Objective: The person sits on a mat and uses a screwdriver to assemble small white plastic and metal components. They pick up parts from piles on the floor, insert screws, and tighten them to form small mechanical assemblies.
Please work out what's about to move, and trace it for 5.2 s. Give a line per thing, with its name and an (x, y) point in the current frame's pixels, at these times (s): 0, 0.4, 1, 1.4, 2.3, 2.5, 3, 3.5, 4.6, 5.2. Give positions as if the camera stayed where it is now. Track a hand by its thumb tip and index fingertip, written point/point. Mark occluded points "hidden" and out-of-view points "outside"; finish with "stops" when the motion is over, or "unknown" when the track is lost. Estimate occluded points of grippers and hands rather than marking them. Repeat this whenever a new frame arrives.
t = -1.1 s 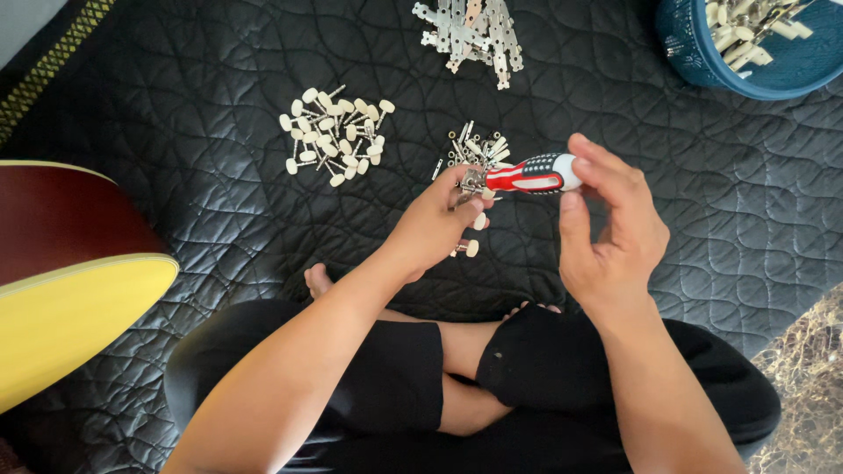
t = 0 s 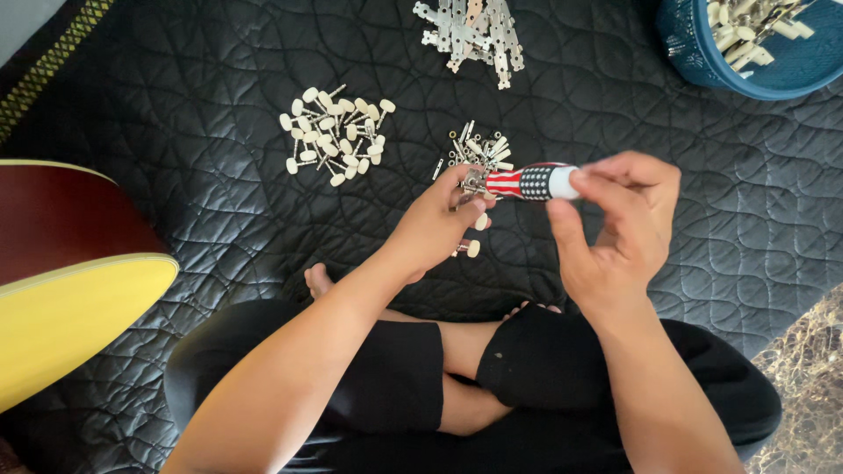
right hand: (558, 196)/(580, 173) (547, 195)/(577, 192) (559, 190)/(578, 169) (558, 189)/(575, 164) (541, 193)/(584, 168) (553, 185)/(585, 153) (556, 188)/(586, 164) (547, 195)/(567, 167) (542, 188)/(570, 157) (544, 201)/(539, 181)

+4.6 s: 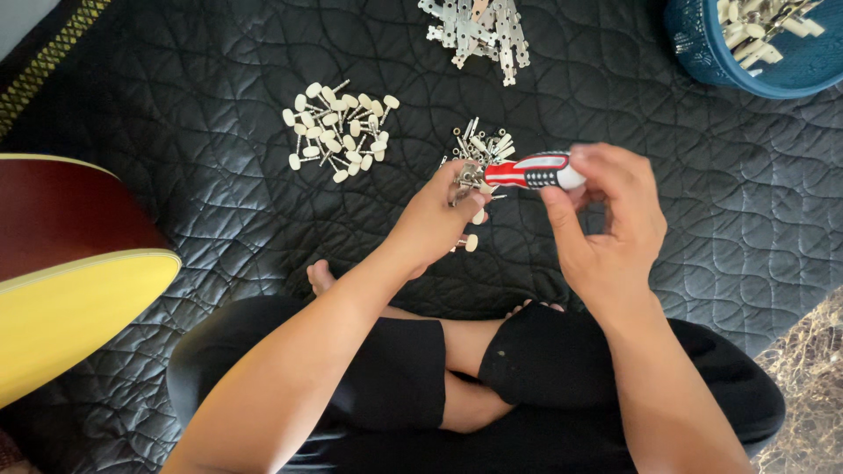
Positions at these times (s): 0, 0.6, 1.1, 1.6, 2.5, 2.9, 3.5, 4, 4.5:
stars-and-stripes screwdriver: (523, 174) (523, 184) (528, 184) (532, 180) (535, 177) (538, 168) (653, 186) (544, 212) (552, 225)
left hand: (478, 196)/(477, 171) (473, 197)/(476, 172) (463, 193)/(471, 173) (456, 191)/(462, 170) (478, 193)/(475, 164) (461, 197)/(471, 168) (475, 170)/(482, 171) (484, 188)/(493, 184) (480, 204)/(482, 197)
right hand: (547, 186)/(576, 154) (549, 199)/(545, 179) (552, 199)/(546, 183) (551, 193)/(555, 174) (556, 186)/(561, 166) (562, 186)/(582, 162) (725, 159)/(707, 138) (505, 191)/(514, 182) (511, 203)/(522, 196)

